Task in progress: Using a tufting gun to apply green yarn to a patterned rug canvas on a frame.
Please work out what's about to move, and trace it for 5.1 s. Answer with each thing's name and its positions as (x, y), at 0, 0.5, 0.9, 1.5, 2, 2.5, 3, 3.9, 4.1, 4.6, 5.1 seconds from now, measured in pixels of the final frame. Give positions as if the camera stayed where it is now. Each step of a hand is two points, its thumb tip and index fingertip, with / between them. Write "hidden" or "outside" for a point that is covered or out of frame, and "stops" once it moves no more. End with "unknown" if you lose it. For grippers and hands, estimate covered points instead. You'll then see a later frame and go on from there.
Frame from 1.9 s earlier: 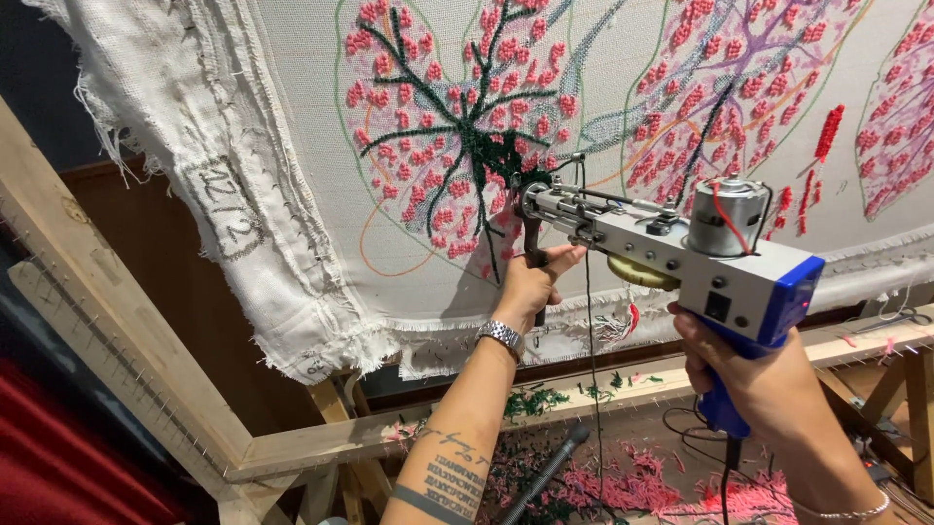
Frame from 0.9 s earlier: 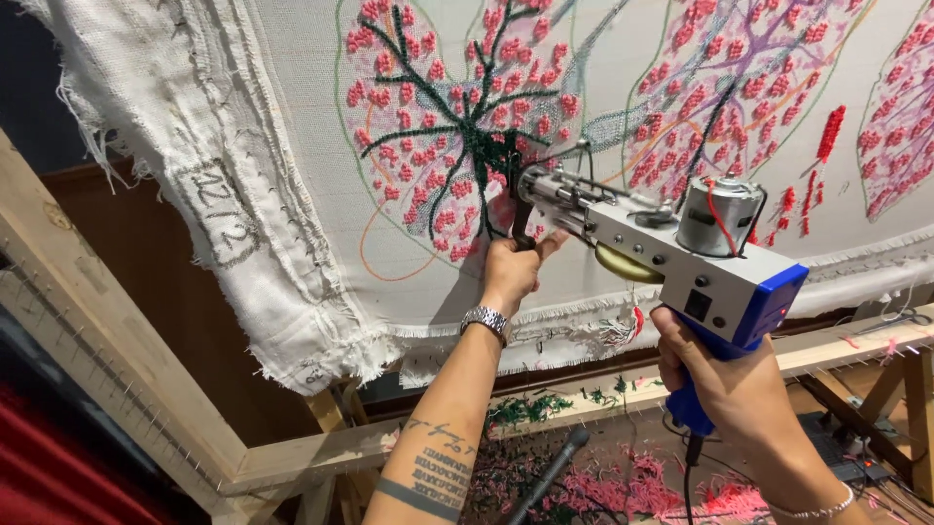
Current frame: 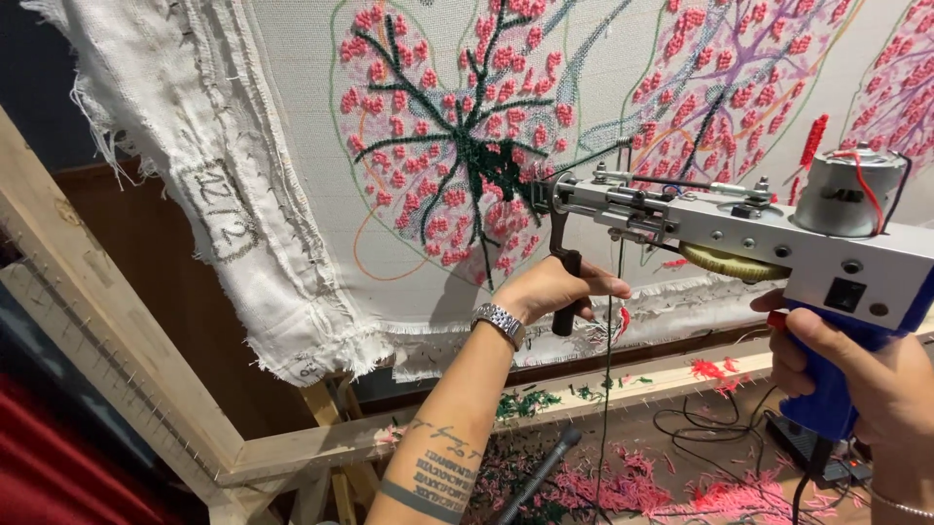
blue and silver tufting gun: (781, 251) (754, 257) (733, 257) (726, 270) (752, 261) (723, 261) (678, 268) (691, 259) (727, 246) (763, 238) (764, 245)
left hand: (621, 288)/(625, 291) (613, 292)/(615, 296) (610, 281)/(604, 293) (601, 269)/(598, 275) (605, 269)/(601, 282) (596, 263)/(591, 280) (561, 244)/(536, 281) (560, 232)/(544, 260) (575, 254)/(591, 241) (594, 275)/(613, 277) (614, 295)/(612, 299)
right hand: (797, 315)/(766, 311) (759, 320)/(743, 316) (736, 316)/(736, 325) (719, 330)/(720, 314) (755, 317)/(740, 312) (722, 317)/(726, 322) (656, 322)/(662, 344) (674, 313)/(673, 325) (728, 306)/(720, 308) (787, 300)/(751, 297) (790, 304)/(754, 297)

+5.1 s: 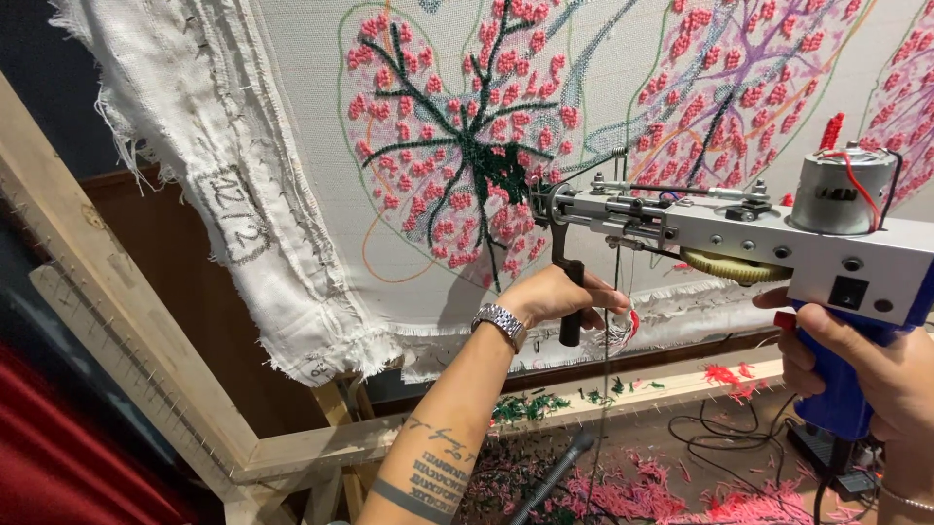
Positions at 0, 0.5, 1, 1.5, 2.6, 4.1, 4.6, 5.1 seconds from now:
blue and silver tufting gun: (779, 252) (759, 254) (733, 257) (711, 261) (743, 254) (701, 268) (693, 268) (720, 260)
left hand: (623, 301)/(623, 306) (615, 295)/(623, 303) (612, 273)/(605, 288) (604, 268)/(596, 284) (598, 277)/(609, 263) (598, 262)/(596, 271) (584, 257)/(583, 261) (587, 257)/(601, 249)
right hand: (806, 313)/(769, 306) (773, 314)/(753, 312) (735, 312)/(736, 319) (702, 317)/(712, 331) (748, 313)/(750, 320) (682, 322)/(691, 337) (672, 319)/(680, 336) (709, 314)/(708, 319)

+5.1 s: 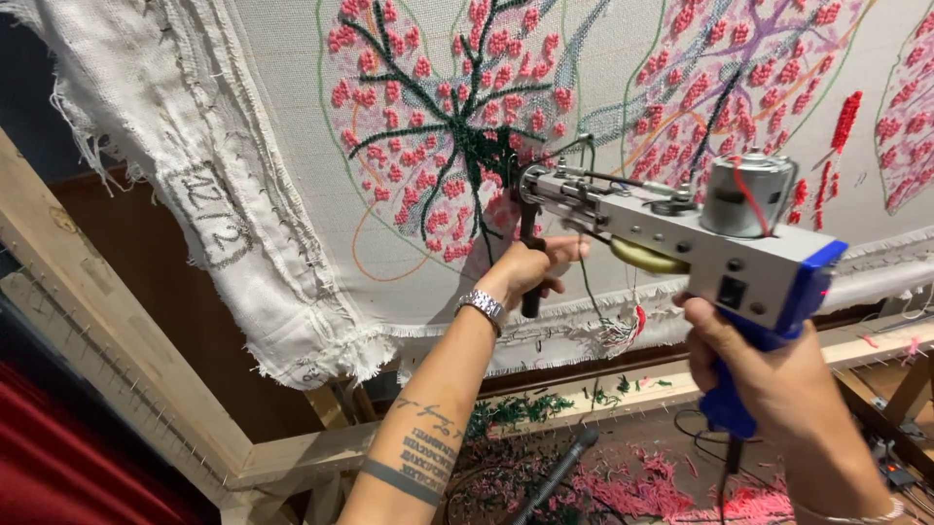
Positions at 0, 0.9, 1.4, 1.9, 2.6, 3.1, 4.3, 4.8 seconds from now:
blue and silver tufting gun: (706, 254) (796, 242) (759, 248) (715, 259) (680, 272) (680, 273) (780, 254) (755, 261)
left hand: (573, 254)/(587, 245) (629, 287)/(634, 292) (615, 290)/(625, 295) (607, 263)/(607, 274) (581, 258)/(572, 273) (582, 254)/(577, 260) (619, 296)/(632, 305) (614, 306)/(624, 305)
right hand: (695, 311)/(694, 316) (825, 306)/(797, 314) (780, 310)/(767, 311) (708, 315)/(714, 323) (660, 326)/(666, 349) (658, 323)/(659, 339) (799, 317)/(798, 325) (766, 320)/(763, 320)

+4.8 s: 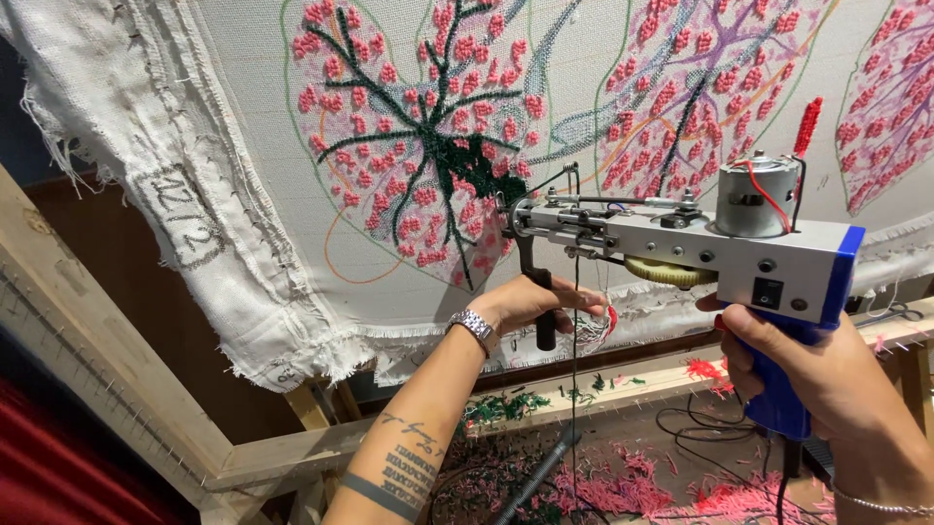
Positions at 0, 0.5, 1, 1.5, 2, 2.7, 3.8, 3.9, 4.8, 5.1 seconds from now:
blue and silver tufting gun: (721, 257) (659, 268) (640, 276) (649, 271) (705, 255) (768, 243) (676, 265) (657, 272) (647, 283) (682, 269)
left hand: (588, 302)/(599, 302) (573, 270)/(570, 288) (553, 266)/(557, 272) (557, 255)/(558, 262) (559, 277)/(591, 253) (596, 287)/(616, 292) (575, 275)/(582, 285) (570, 269)/(574, 280) (556, 259)/(559, 266) (561, 261)/(563, 250)
right hand: (729, 314)/(728, 315) (647, 325)/(661, 352) (616, 327)/(621, 352) (625, 322)/(629, 351) (699, 312)/(703, 319) (790, 305)/(764, 309) (667, 322)/(674, 338) (645, 329)/(654, 355) (621, 333)/(626, 357) (666, 327)/(666, 344)

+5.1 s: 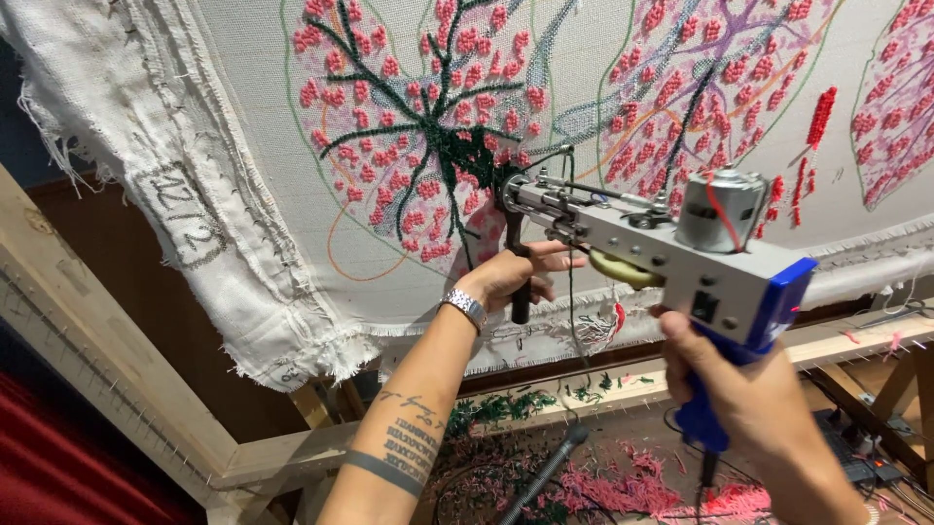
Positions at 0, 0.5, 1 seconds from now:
blue and silver tufting gun: (687, 265) (772, 254) (724, 269)
left hand: (564, 258)/(566, 246) (601, 280)/(623, 289) (591, 293)/(604, 306)
right hand: (672, 325)/(671, 341) (789, 313)/(772, 322) (730, 325)/(729, 333)

